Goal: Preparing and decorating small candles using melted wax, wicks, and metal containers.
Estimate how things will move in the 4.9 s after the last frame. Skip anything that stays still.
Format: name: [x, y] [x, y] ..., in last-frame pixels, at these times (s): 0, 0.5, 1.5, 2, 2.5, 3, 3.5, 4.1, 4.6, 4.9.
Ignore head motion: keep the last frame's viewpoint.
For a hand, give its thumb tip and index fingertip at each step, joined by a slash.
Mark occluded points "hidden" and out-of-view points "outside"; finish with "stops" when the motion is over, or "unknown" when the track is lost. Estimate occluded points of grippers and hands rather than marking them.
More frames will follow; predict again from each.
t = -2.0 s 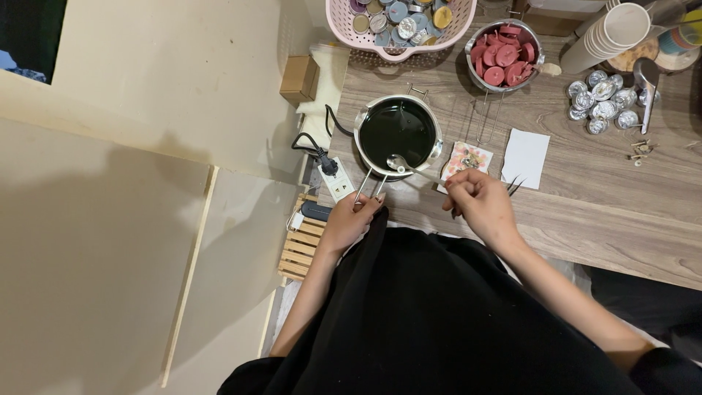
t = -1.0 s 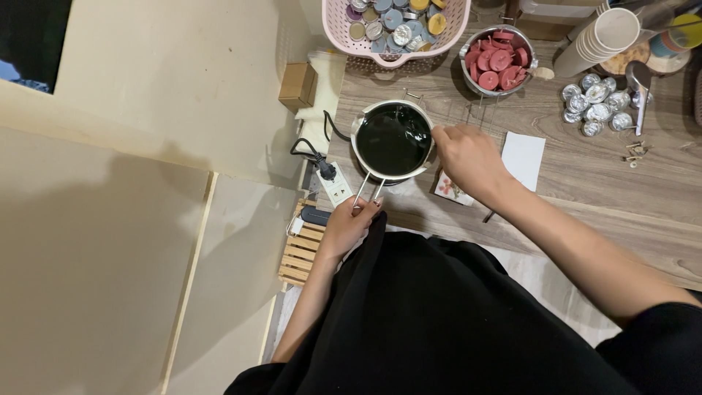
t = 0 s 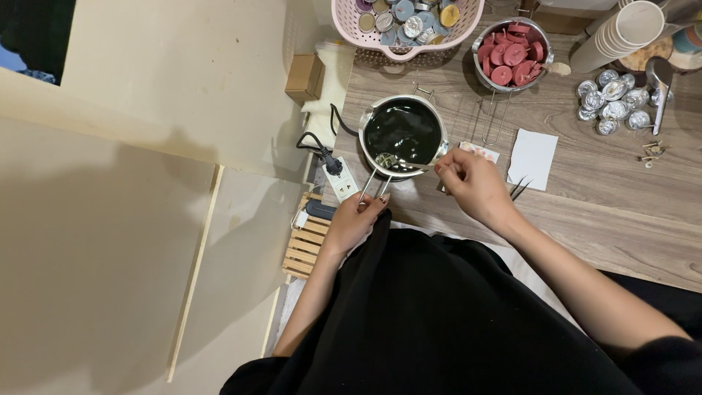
small long-handled metal spoon: [411, 165] [407, 172] [407, 173] [407, 169] [450, 157] [506, 186] [511, 177] [427, 126] [412, 160] [405, 163]
right hand: [438, 168]/[440, 175] [430, 185]/[429, 187] [428, 187]/[428, 187] [437, 180]/[433, 185] [485, 181]/[478, 177] [529, 207]/[522, 206] [531, 197]/[529, 197] [447, 139]/[449, 134] [427, 163]/[431, 167] [425, 168]/[428, 173]

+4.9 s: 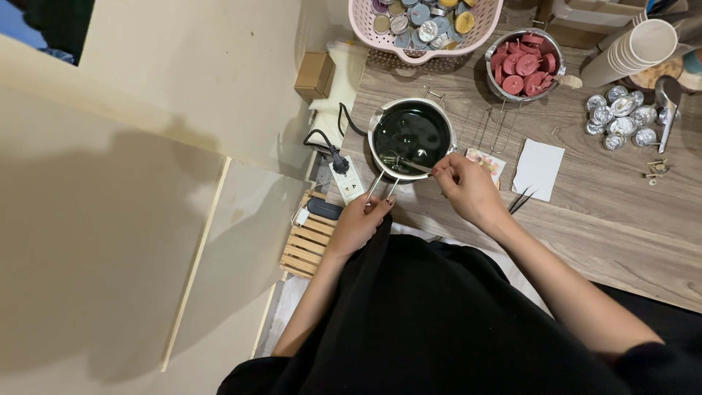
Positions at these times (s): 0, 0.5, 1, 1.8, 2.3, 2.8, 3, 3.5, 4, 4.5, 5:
small long-handled metal spoon: [415, 166] [411, 171] [410, 172] [412, 171] [414, 171] [411, 172] [412, 171] [433, 150] [438, 141] [439, 133] [497, 149]
right hand: [436, 171]/[438, 177] [433, 181]/[432, 184] [425, 189]/[426, 186] [433, 188]/[431, 190] [435, 187]/[434, 188] [439, 187]/[432, 191] [442, 187]/[434, 190] [469, 172]/[462, 173] [474, 162]/[466, 165] [480, 154]/[472, 155] [543, 174]/[532, 173]

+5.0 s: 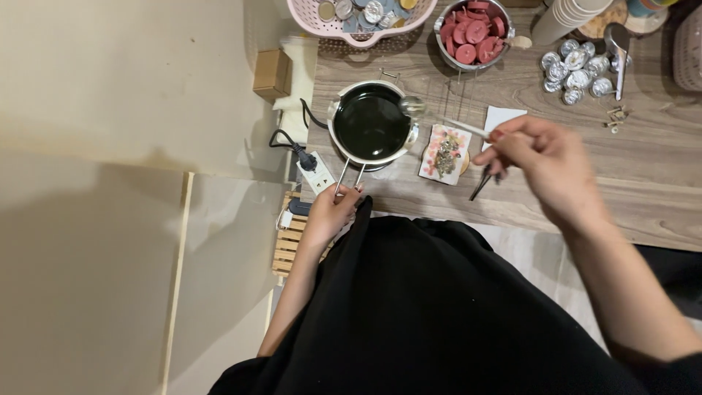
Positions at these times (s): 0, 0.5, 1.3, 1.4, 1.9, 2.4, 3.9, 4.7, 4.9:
steel melting pot of dark green wax: [372, 123] [374, 121] [372, 122] [373, 121] [371, 121] [366, 120] [353, 118] [355, 119] [362, 119]
small long-handled metal spoon: [452, 122] [476, 151] [478, 155] [478, 160] [477, 166] [388, 103] [357, 150] [364, 147] [373, 145]
left hand: [359, 190]/[354, 200] [361, 189]/[354, 201] [359, 189]/[352, 202] [360, 189]/[352, 201] [358, 188]/[352, 200] [356, 190]/[352, 200] [346, 185]/[344, 198] [347, 185]/[345, 198] [351, 187]/[348, 197]
right hand: [498, 139]/[489, 140] [506, 168]/[499, 168] [497, 165]/[494, 169] [500, 169]/[495, 175] [508, 172]/[503, 176] [402, 106]/[407, 101] [379, 154]/[380, 152] [394, 152]/[392, 154] [410, 151]/[404, 154]

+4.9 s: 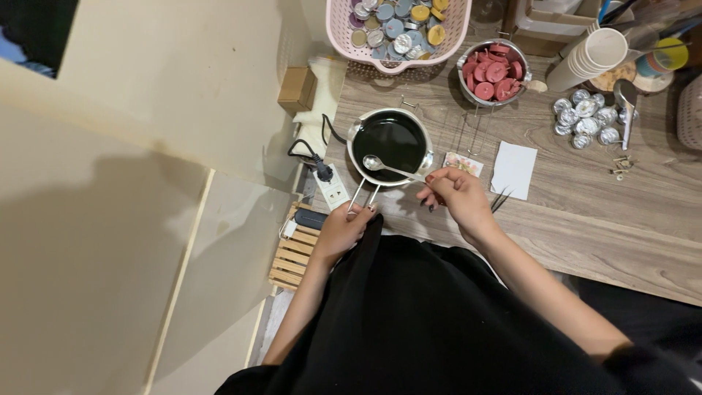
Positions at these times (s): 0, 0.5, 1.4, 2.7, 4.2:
small long-handled metal spoon: [398, 171] [502, 182] [415, 140] [401, 180] [403, 179]
right hand: [434, 181]/[427, 183] [531, 194]/[524, 195] [432, 156]/[431, 144] [424, 184]/[424, 187] [436, 188]/[431, 188]

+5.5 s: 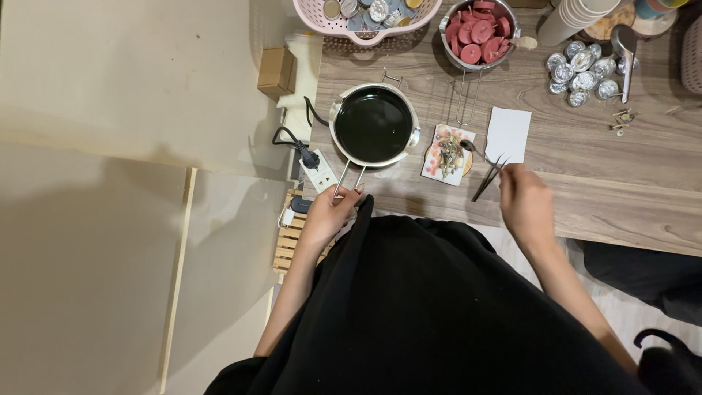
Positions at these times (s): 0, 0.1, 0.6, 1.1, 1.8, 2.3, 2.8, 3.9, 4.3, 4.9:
steel melting pot of dark green wax: [373, 125] [372, 124] [367, 124] [371, 125] [367, 122] [371, 121] [371, 119] [371, 127] [376, 131] [401, 138]
small long-handled metal spoon: [485, 157] [480, 146] [397, 110] [391, 144] [407, 106] [406, 143] [390, 134] [389, 147] [407, 147] [435, 155]
left hand: [358, 192]/[353, 203] [358, 191]/[354, 202] [357, 191]/[354, 203] [360, 188]/[357, 200] [358, 186]/[355, 198] [361, 186]/[356, 199] [360, 185]/[356, 199] [366, 189]/[366, 194] [370, 197]/[367, 210] [393, 213]/[387, 226]
right hand: [503, 173]/[507, 170] [509, 163]/[509, 164] [403, 117]/[407, 111] [402, 147]/[404, 154] [416, 122]/[419, 117] [417, 139]/[419, 143] [410, 133]/[411, 142] [412, 151]/[407, 155] [452, 182]/[441, 169] [483, 201]/[489, 187]

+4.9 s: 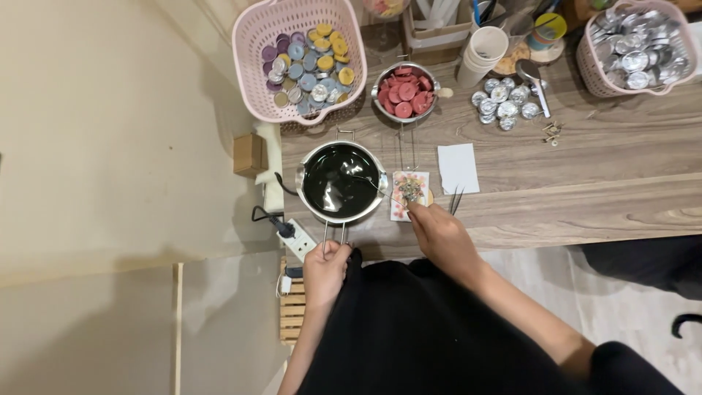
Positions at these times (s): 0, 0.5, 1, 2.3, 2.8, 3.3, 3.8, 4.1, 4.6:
steel melting pot of dark green wax: [341, 181] [377, 159] [436, 135] [411, 144] [407, 143] [441, 121] [518, 100] [557, 96] [570, 102]
small long-handled metal spoon: [383, 191] [416, 181] [446, 158] [406, 172] [406, 172] [406, 172] [406, 172] [406, 172] [513, 154]
small clear glass beaker with stirring rod: [513, 39] [513, 39] [513, 39] [514, 22] [534, 26] [686, 106] outside stops
left hand: [347, 245]/[344, 258] [376, 228]/[373, 240] [444, 201]/[444, 215] [447, 207]/[450, 220] [442, 207]/[448, 220] [466, 192]/[467, 203] [519, 177]/[523, 185] [555, 171]/[555, 182] [565, 173]/[562, 185]
right hand: [409, 218]/[411, 205] [456, 197]/[458, 193] [497, 152]/[501, 146] [477, 56]/[492, 56] [495, 54]/[516, 35] [630, 130]/[660, 122] [685, 146]/outside [658, 115]/[660, 125] [636, 113]/[640, 124]

